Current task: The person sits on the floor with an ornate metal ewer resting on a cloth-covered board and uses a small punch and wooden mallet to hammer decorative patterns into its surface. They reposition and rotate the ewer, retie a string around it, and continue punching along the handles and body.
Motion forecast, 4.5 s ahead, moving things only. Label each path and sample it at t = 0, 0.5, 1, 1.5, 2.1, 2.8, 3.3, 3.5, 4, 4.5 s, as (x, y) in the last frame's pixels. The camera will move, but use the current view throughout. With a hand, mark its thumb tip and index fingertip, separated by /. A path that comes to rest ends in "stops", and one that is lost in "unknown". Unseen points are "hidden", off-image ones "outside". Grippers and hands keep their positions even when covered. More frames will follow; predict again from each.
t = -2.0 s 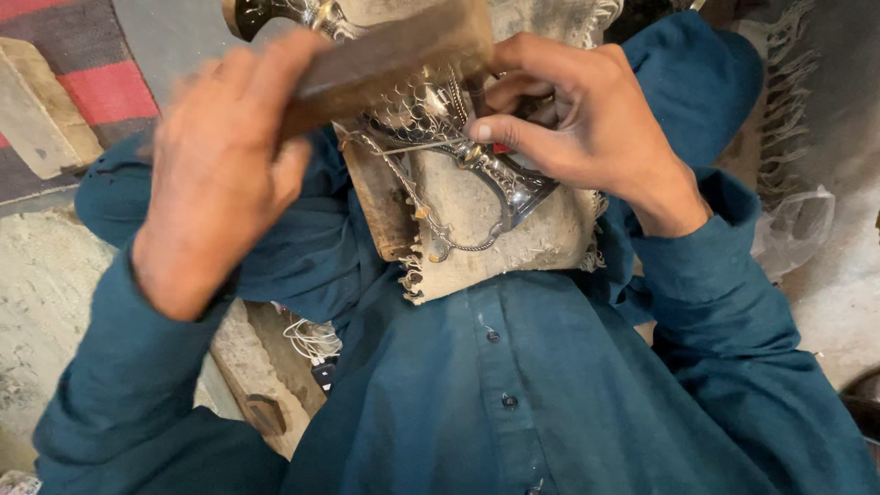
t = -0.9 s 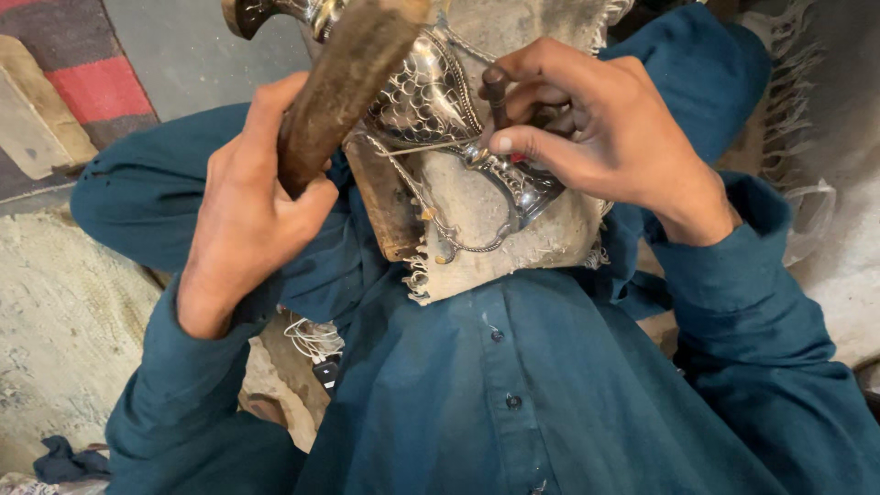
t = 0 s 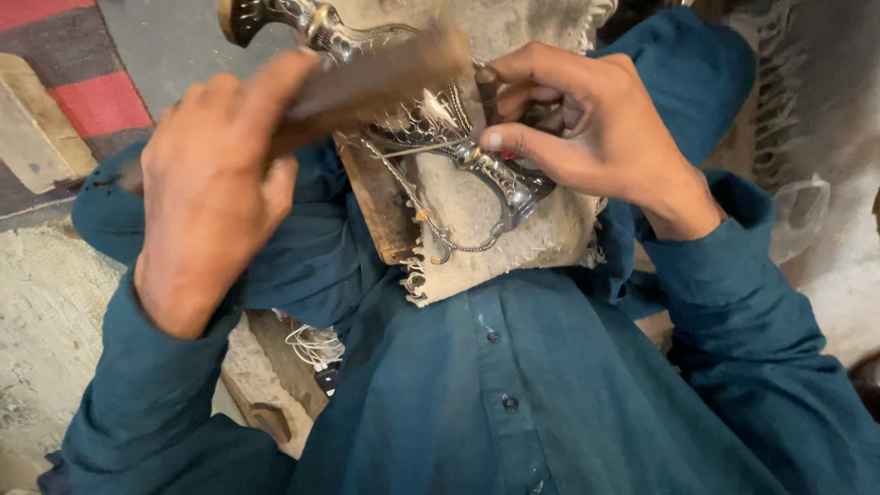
wooden mallet stick: (337, 99) (327, 74) (344, 74) (348, 82) (281, 63) (348, 72) (355, 90) (335, 60) (334, 64) (366, 61)
small dark metal punch: (490, 100) (486, 99) (485, 97) (482, 99) (499, 104) (506, 104) (507, 99) stops
left hand: (282, 154)/(296, 56) (295, 140)/(278, 50) (288, 133)/(291, 35) (289, 133)/(301, 46) (275, 136)/(257, 26) (322, 159)/(311, 41) (295, 141)/(320, 40) (299, 136)/(296, 29) (312, 132)/(318, 14) (309, 132)/(319, 31)
right hand: (486, 143)/(487, 82) (486, 135)/(493, 73) (488, 134)/(492, 69) (485, 139)/(482, 66) (496, 142)/(496, 78) (504, 143)/(505, 77) (498, 140)/(511, 78) (497, 142)/(508, 81) (495, 139)/(508, 78) (494, 139)/(507, 74)

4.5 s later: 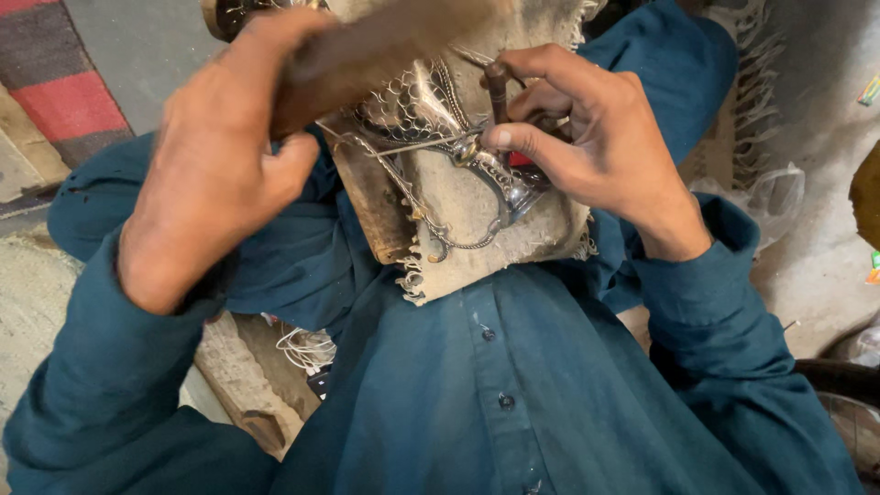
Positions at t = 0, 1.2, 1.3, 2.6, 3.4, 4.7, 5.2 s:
wooden mallet stick: (364, 62) (343, 56) (393, 60) (361, 66) (375, 58) (306, 54) (328, 290)
small dark metal punch: (498, 98) (526, 102) (526, 102) (522, 101) (522, 97) (675, 41) hidden
left hand: (307, 133)/(318, 32) (308, 137)/(306, 17) (334, 148)/(340, 36) (320, 109)/outside (327, 113)/outside (257, 173)/(256, 79) (320, 316)/(312, 274)
right hand: (491, 137)/(504, 73) (518, 136)/(529, 82) (519, 138)/(532, 84) (510, 135)/(528, 81) (512, 134)/(527, 69) (640, 88)/(657, 45) (563, 46)/(586, 23)

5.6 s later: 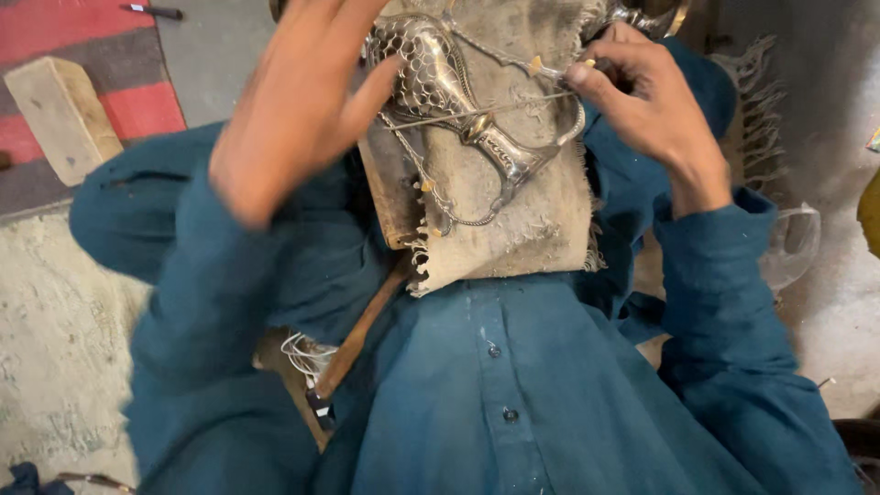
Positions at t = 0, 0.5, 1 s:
ornate metal ewer: (421, 74) (381, 15) (446, 119)
thin string: (474, 113) (440, 135) hidden
left hand: (384, 77)/(382, 8) outside (398, 132)/(409, 110)
right hand: (565, 77)/(583, 83) (560, 191)/(587, 181) outside

